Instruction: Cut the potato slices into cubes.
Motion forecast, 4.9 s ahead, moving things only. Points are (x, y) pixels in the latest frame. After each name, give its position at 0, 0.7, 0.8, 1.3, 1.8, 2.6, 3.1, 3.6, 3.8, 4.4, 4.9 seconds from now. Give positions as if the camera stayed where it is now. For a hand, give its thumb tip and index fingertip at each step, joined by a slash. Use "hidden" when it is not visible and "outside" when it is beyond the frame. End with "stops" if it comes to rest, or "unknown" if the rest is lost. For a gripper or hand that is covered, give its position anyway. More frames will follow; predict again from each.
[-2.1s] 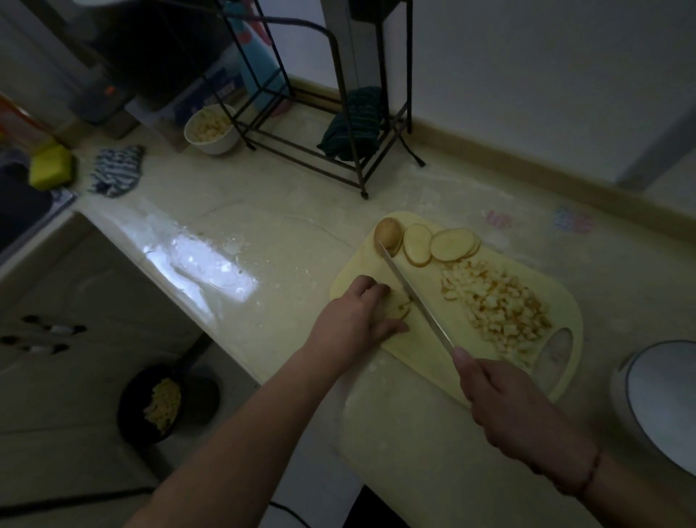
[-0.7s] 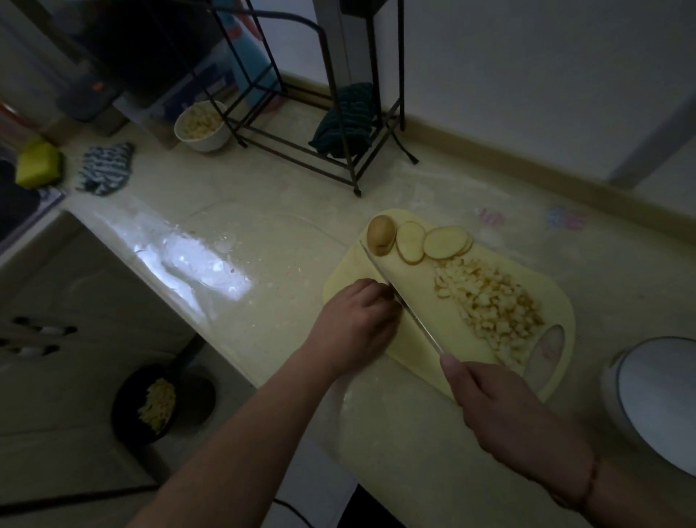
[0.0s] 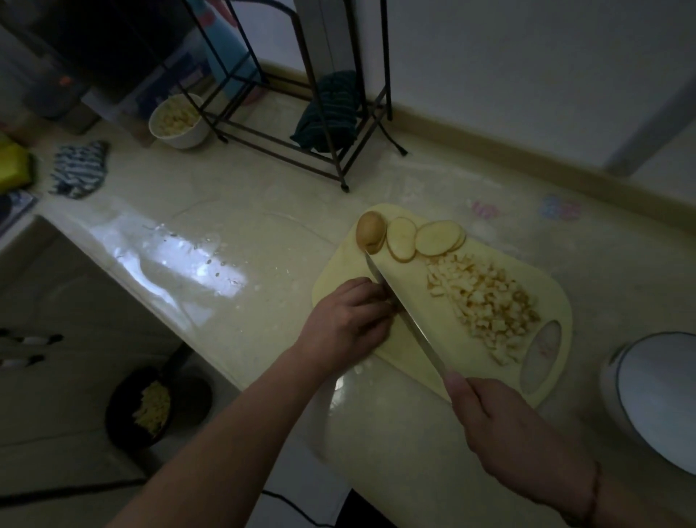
steel kitchen cleaver: (421, 339) (416, 346) (417, 350) (435, 363) (439, 350) (418, 366) (420, 362) (433, 338) (412, 350) (408, 361) (422, 337)
left hand: (388, 315)/(392, 306) (385, 320)/(382, 315) (382, 322)/(381, 314) (384, 318)/(386, 311) (386, 316)/(383, 314) (377, 321)/(374, 316) (378, 317)/(376, 314) (382, 319)/(375, 319) (379, 321)/(371, 320) (375, 328)/(378, 318) (377, 324)/(373, 324)
right hand: (447, 370)/(468, 423) (454, 385)/(471, 432) (453, 390)/(471, 435) (475, 397)/(494, 448) (475, 370)/(489, 428) (456, 410)/(478, 457) (449, 393)/(475, 447) (462, 359)/(483, 418) (439, 373)/(468, 431) (432, 389)/(464, 446) (446, 352)/(467, 414)

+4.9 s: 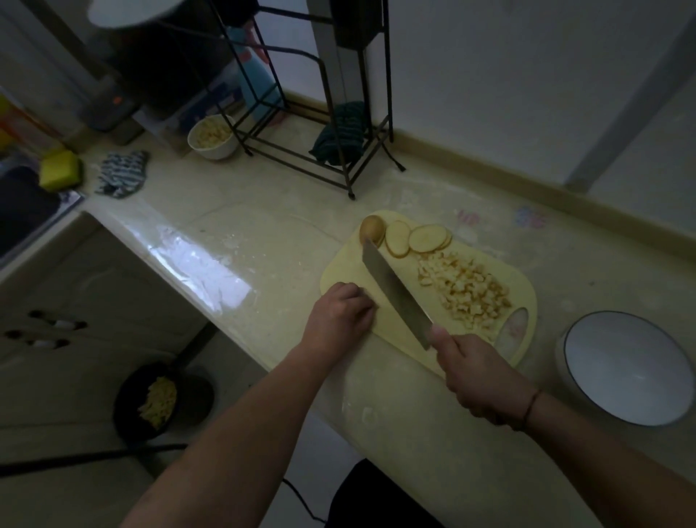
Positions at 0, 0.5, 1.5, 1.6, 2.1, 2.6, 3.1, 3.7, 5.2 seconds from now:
steel kitchen cleaver: (410, 309) (394, 323) (391, 316) (386, 321) (385, 327) (388, 314) (383, 314) (376, 320) (467, 326)
bunch of potato strips: (376, 306) (377, 305) (372, 309) (372, 309) (370, 310) (369, 311) (366, 310) (375, 300) (437, 282)
left hand: (374, 305)/(371, 306) (367, 308)/(368, 303) (365, 307)/(362, 305) (361, 307)/(358, 306) (361, 310)/(360, 307) (362, 308)/(361, 307) (351, 308)/(351, 305) (353, 308)/(352, 306) (395, 292)/(400, 287)
right hand: (428, 320)/(445, 372) (415, 342)/(442, 386) (413, 334)/(437, 378) (408, 340)/(436, 387) (406, 350)/(433, 394) (412, 330)/(434, 375) (404, 335)/(429, 378) (396, 341)/(427, 383) (488, 348)/(512, 393)

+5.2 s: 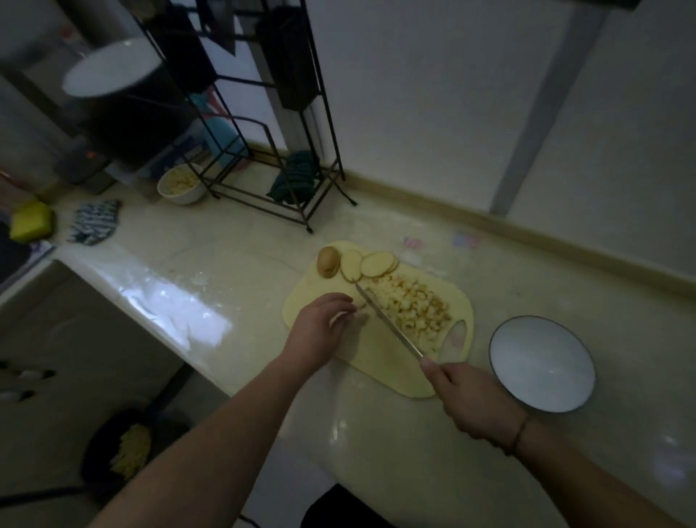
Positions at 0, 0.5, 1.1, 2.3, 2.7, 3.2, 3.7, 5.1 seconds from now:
steel kitchen cleaver: (403, 337) (413, 357) (409, 357) (413, 352) (422, 354) (412, 352) (418, 344) (431, 326)
oval potato slice stack: (376, 263) (376, 263) (376, 263) (376, 263) (376, 263) (376, 263) (376, 263) (354, 263)
left hand: (347, 313)/(351, 309) (386, 333)/(372, 328) (387, 333)/(390, 313) (401, 324)/(388, 323) (416, 343)/(407, 332) (400, 324)/(393, 323) (364, 248)/(366, 232) (352, 251)/(355, 241)
right hand: (420, 355)/(445, 394) (415, 378)/(430, 381) (410, 377)/(423, 381) (414, 374)/(427, 371) (418, 375)/(429, 374) (420, 377)/(425, 372) (421, 367)/(433, 379) (446, 357)/(455, 393)

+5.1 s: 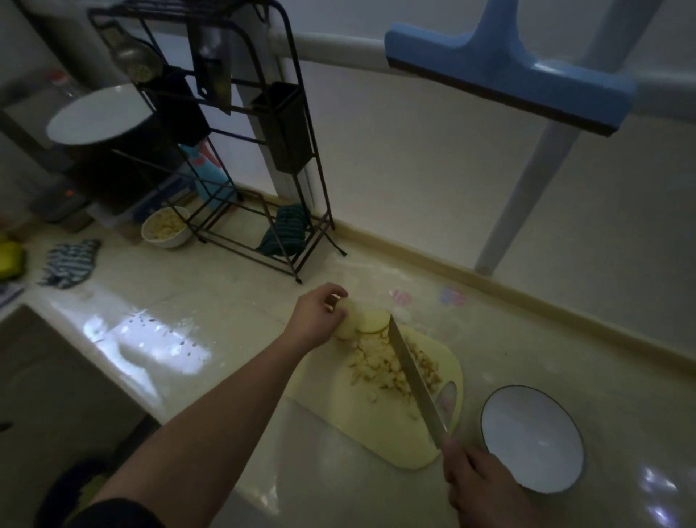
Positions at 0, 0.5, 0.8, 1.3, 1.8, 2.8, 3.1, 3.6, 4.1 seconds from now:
steel kitchen cleaver: (425, 401) (372, 407) (390, 398) (369, 412) (364, 422) (366, 403) (365, 406) (362, 417) (359, 411)
oval potato slice stack: (345, 320) (314, 373) (314, 382) (336, 393) (340, 395) (346, 402) (343, 399) stops
left hand: (343, 308)/(346, 298) (323, 388)/(313, 349) (327, 397)/(310, 353) (357, 407)/(327, 370) (343, 410)/(342, 389) (344, 405)/(346, 389) (343, 408)/(342, 391) stops
right hand: (440, 435)/(451, 479) (393, 420)/(407, 464) (413, 412)/(427, 453) (385, 433)/(409, 475) (374, 444)/(394, 477) (384, 416)/(404, 461) (385, 423)/(409, 470) (379, 440)/(403, 484) (375, 429)/(397, 475)

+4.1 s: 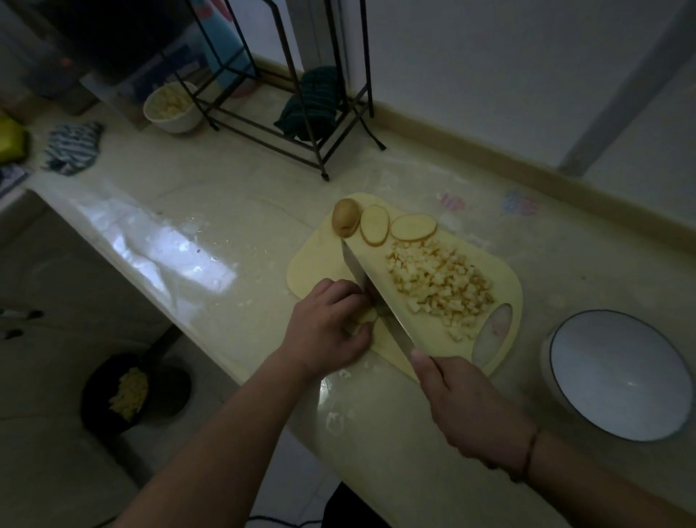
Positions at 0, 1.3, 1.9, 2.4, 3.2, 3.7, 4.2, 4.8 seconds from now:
steel kitchen cleaver: (393, 322) (394, 342) (389, 314) (389, 316) (382, 327) (386, 317) (386, 343) (378, 316)
left hand: (369, 323)/(368, 300) (363, 324)/(363, 305) (365, 322)/(361, 305) (363, 321)/(360, 306) (360, 322)/(357, 306) (361, 321)/(355, 309) (357, 322)/(352, 315) (358, 319)/(353, 315)
right hand: (412, 343)/(435, 398) (411, 369)/(442, 425) (415, 325)/(434, 378) (414, 325)/(433, 376) (400, 350)/(427, 405) (407, 331)/(428, 388) (408, 366)/(444, 420) (402, 333)/(420, 387)

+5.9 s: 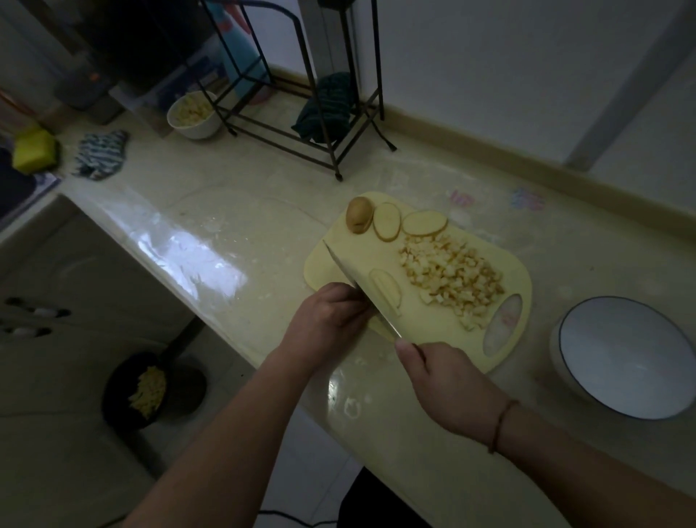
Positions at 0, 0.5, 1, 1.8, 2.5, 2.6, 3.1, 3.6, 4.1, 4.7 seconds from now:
steel kitchen cleaver: (378, 311) (395, 310) (410, 316) (452, 316) (439, 327) (440, 326) (436, 324) (437, 322) (413, 306) (396, 291)
oval potato slice stack: (384, 292) (386, 288) (394, 292) (388, 292) (386, 289) (386, 289) (390, 293) (389, 299) (366, 291) (369, 285)
left hand: (370, 305)/(370, 303) (381, 304)/(378, 301) (320, 236)/(319, 229) (373, 302)/(382, 297) (382, 304)/(385, 300) (379, 306)/(384, 301) (378, 301)/(387, 293) (386, 311)/(395, 292) (376, 308)/(352, 280) (379, 289)/(355, 266)
right hand: (396, 337)/(421, 384) (416, 333)/(444, 381) (434, 342)/(457, 389) (476, 346)/(489, 404) (466, 354)/(482, 410) (464, 356)/(479, 411) (459, 353)/(473, 407) (459, 348)/(476, 399) (427, 335)/(443, 386) (418, 308)/(440, 353)

